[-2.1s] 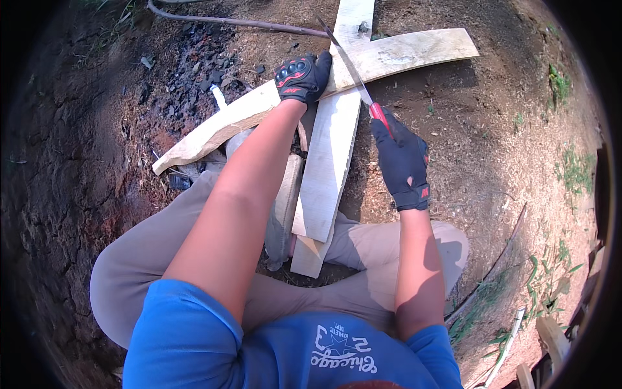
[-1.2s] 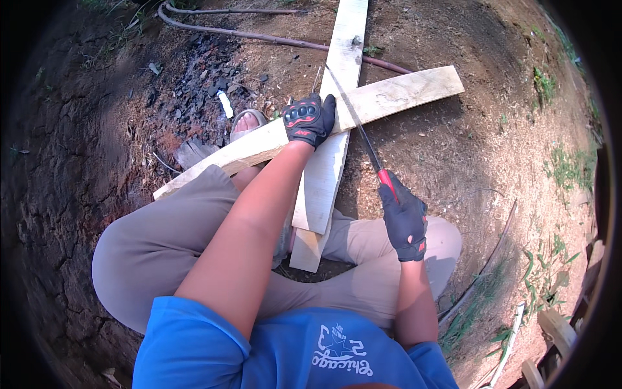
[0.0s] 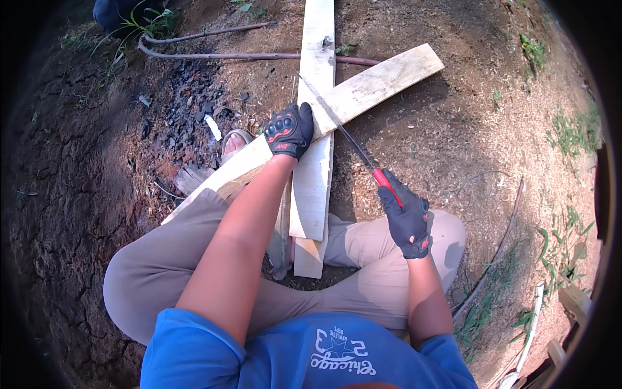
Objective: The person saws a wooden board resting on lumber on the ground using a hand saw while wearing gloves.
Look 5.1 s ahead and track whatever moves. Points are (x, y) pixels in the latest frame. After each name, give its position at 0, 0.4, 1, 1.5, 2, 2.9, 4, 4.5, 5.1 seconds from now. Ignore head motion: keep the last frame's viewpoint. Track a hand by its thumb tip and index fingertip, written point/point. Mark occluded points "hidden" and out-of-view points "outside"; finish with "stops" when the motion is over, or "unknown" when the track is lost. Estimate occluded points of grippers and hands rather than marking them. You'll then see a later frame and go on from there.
hand saw with red handle: (363, 158) (340, 125) (366, 151) (366, 144) (341, 122) (359, 142) (352, 166) (380, 157) (392, 141)
pale board with curved tapered end: (304, 125) (301, 124) (297, 126) (298, 125) (296, 128) (293, 124) (310, 139) (301, 144) (294, 129)
left hand: (304, 105)/(294, 115) (303, 104)/(294, 112) (308, 103)/(295, 113) (309, 101)/(296, 113) (308, 102)/(296, 112) (304, 100)/(292, 111) (267, 126)/(252, 107) (212, 155)/(207, 136) (237, 136)/(226, 110)
right hand: (382, 189)/(384, 174) (365, 153)/(365, 143) (379, 186)/(381, 171) (381, 179)/(381, 166) (353, 152)/(355, 138) (375, 175)/(375, 162) (359, 217)/(364, 202) (395, 237)/(400, 214) (396, 202)/(403, 186)

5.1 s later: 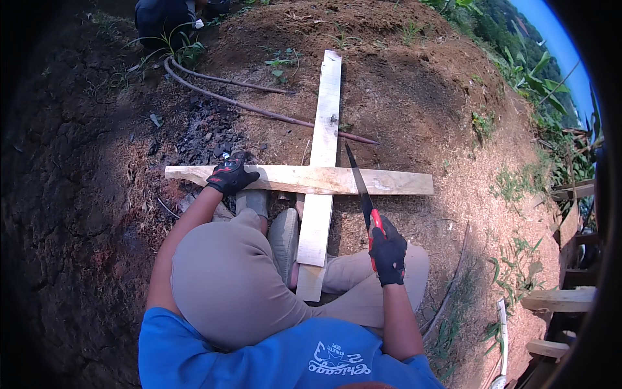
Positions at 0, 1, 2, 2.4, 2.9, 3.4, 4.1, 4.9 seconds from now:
hand saw with red handle: (365, 198) (416, 203) stops
pale board with curved tapered end: (301, 179) (320, 199) (354, 143) (336, 125) stops
straight pale plank with dark knot: (324, 155) (320, 158) (319, 108) stops
plain straight pale plank: (309, 283) (303, 291) (317, 201) stops
left hand: (255, 176)/(246, 153) (297, 217)/(304, 192) (275, 228)/(285, 199) (303, 246)/(312, 216) (325, 224)/(323, 200) (273, 144)/(270, 129) (312, 99)/(312, 91) (133, 72)/(132, 80)
right hand: (381, 229)/(385, 218) (298, 301)/(288, 274) (376, 245)/(393, 225) (384, 336)/(406, 329) (384, 335)/(399, 330) (381, 337)/(394, 331) (391, 323)/(402, 328) outside/(432, 388)

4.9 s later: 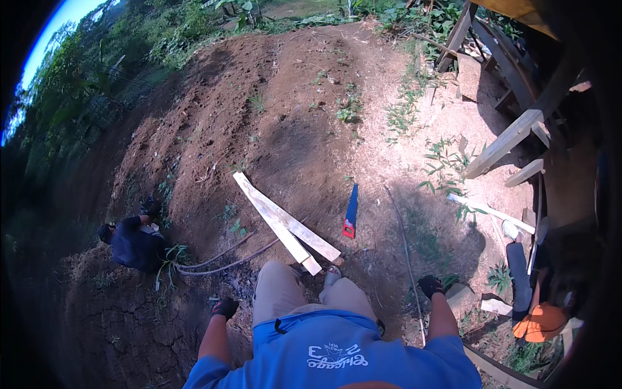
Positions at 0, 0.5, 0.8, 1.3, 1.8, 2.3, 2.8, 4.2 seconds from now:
left hand: (238, 304)/(233, 305) (272, 324)/(266, 322) (276, 336)/(273, 336) (279, 318)/(276, 317) (280, 338)/(283, 337) (285, 332)/(283, 331) (273, 325)/(275, 324) (258, 334)/(259, 338)
right hand: (418, 286)/(421, 284) (432, 231)/(436, 224) (412, 227)/(415, 219) (423, 269)/(427, 266) (407, 261)/(410, 258) (409, 269)/(412, 268) (404, 272)/(407, 272) (388, 285)/(390, 287)

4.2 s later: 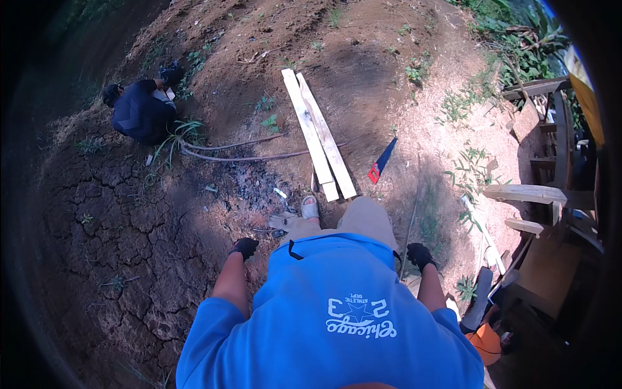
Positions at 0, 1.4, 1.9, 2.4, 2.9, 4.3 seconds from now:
left hand: (259, 243)/(257, 248) (274, 227)/(273, 226) (300, 264)/(292, 262) (282, 272)/(275, 271) (304, 257)/(291, 270) (275, 225)/(267, 229)
right hand: (407, 245)/(406, 247) (419, 260)/(422, 267) (425, 243)/(425, 240) (420, 251)/(422, 247) (408, 205)/(409, 198) (373, 143)/(376, 139)

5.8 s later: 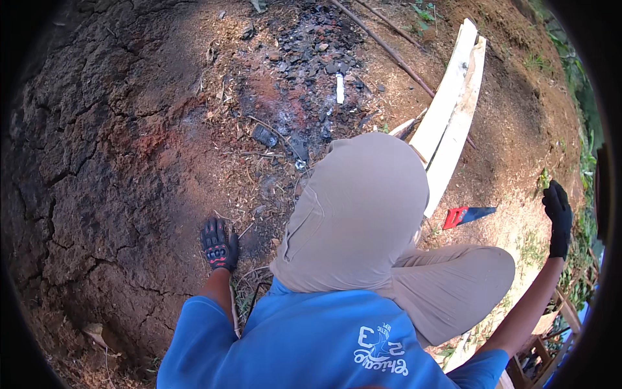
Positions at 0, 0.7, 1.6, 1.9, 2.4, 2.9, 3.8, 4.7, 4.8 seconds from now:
pale board with curved tapered end: (459, 122) (459, 122) (459, 122) (459, 122) (459, 122) (458, 126) (438, 116) (379, 125) (381, 130)
straight pale plank with dark knot: (446, 97) (446, 97) (446, 97) (446, 97) (446, 97) (440, 86) (440, 98) stops
plain straight pale plank: (409, 171) (409, 171) (409, 171) (409, 171) (409, 171) (397, 163) (396, 186) (401, 188) (401, 188)
left hand: (234, 237)/(219, 220) (229, 230)/(213, 217) (241, 216)/(225, 197) (269, 198)/(253, 176) (391, 166)/(375, 155) (388, 166)/(378, 160) (387, 194)/(385, 187) (393, 116)/(369, 103) (400, 125)/(374, 113)
right hand: (552, 190)/(551, 183) (502, 250)/(503, 238) (457, 183)/(466, 182) (458, 156)/(467, 154) (471, 285)/(478, 284) (412, 164)/(450, 170) (431, 206)/(448, 188) (433, 182)/(448, 164) (433, 187)/(451, 171)

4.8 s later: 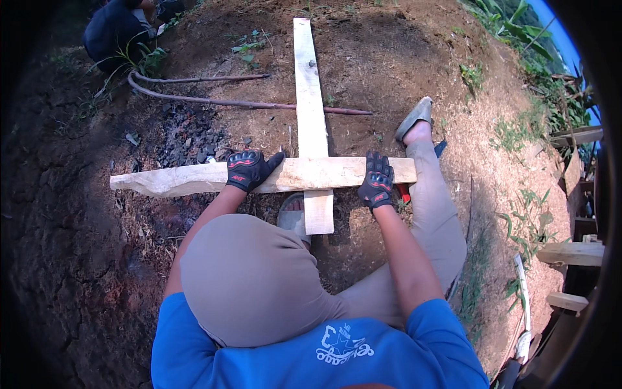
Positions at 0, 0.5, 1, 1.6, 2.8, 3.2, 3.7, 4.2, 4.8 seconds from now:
hand saw with red handle: (423, 170) (423, 170) (442, 160) (463, 214) (354, 151) (358, 162) (360, 164) (383, 173) (379, 176)
pale board with curved tapered end: (270, 175) (268, 173) (266, 171) (265, 170) (280, 167) stops
left hand: (280, 157)/(257, 166) (274, 157)/(249, 159) (271, 157)/(242, 164) (305, 153)/(285, 156) (292, 155)/(277, 157) (245, 146)/(232, 139) (241, 233)/(236, 217) (221, 303)/(224, 291) (259, 359)/(257, 345)
right hand: (364, 179)/(368, 152) (482, 209)/(492, 196) (388, 122)/(392, 121) (466, 237)/(466, 241) (355, 186)/(353, 193) (353, 193)/(349, 208) (352, 193)/(362, 183) (370, 203)/(373, 192) (360, 202)/(369, 190)

